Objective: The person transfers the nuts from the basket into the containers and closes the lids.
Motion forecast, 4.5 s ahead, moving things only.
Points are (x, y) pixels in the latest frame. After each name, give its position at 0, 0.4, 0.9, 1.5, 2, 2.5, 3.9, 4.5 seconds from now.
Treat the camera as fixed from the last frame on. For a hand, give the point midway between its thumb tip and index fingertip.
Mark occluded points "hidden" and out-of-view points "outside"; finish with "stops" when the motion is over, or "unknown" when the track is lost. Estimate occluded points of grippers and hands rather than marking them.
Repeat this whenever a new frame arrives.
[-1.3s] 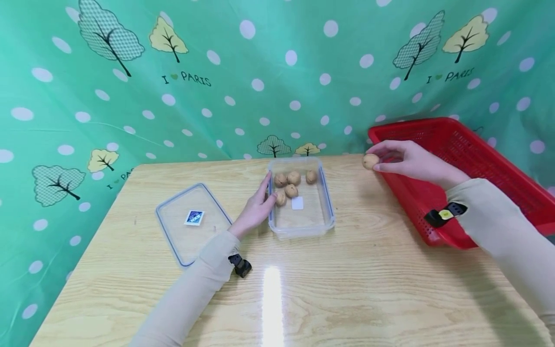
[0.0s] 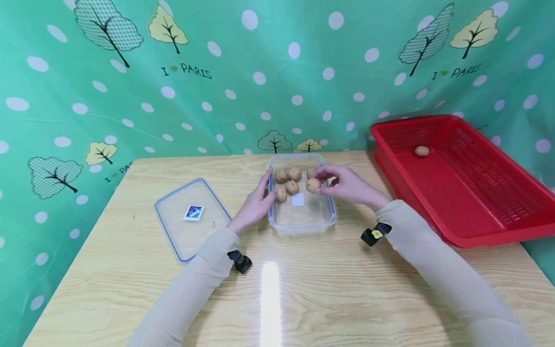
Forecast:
light brown walnut: (313, 184) (307, 177) (301, 178) (303, 183) stops
right hand: (311, 185) (305, 178) (299, 177) (305, 172) (318, 160) (329, 162) (397, 148) (407, 148)

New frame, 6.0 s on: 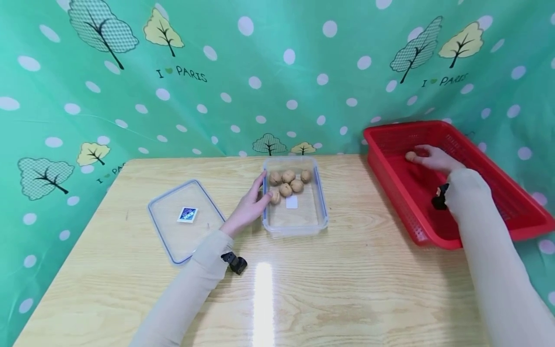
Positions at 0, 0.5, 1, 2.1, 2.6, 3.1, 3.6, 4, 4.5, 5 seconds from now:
light brown walnut: (411, 156) (407, 160) (396, 162) (405, 155) (396, 144) (387, 138) (362, 143) (337, 161) (318, 179) (309, 180)
right hand: (411, 154) (405, 160) (396, 162) (404, 155) (398, 143) (388, 138) (362, 143) (336, 162) (316, 179) (307, 179)

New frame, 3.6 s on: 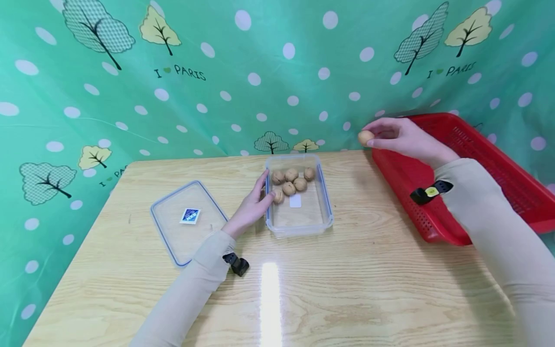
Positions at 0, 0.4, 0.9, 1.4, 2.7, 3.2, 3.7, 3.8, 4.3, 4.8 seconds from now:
light brown walnut: (366, 138) (341, 157) (321, 176) (312, 178) (312, 224) stops
left hand: (267, 181) (267, 180) (268, 180) (267, 180) (262, 177) (233, 187) (194, 190) (185, 191) (137, 207) (143, 213)
right hand: (366, 138) (340, 158) (319, 177) (310, 177) (311, 172) (282, 181) (252, 193) (246, 193) (228, 198) (211, 199)

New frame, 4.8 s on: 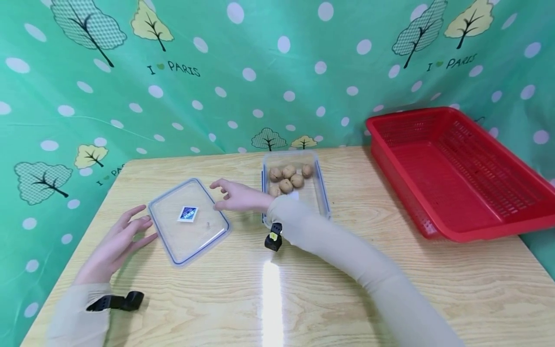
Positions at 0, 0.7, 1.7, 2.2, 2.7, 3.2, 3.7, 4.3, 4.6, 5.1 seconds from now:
clear plastic lid with blue trim: (188, 221) (205, 209) (204, 195) (205, 188) (228, 181) (256, 180) (283, 180) (299, 184) stops
left hand: (138, 212) (160, 198) (168, 195) (168, 186) (189, 180) (218, 175) (246, 176) (263, 178) (264, 180) (263, 184)
right hand: (207, 197) (216, 184) (220, 172) (225, 171) (249, 163) (278, 166) (305, 166) (321, 172) (320, 175) (318, 178)

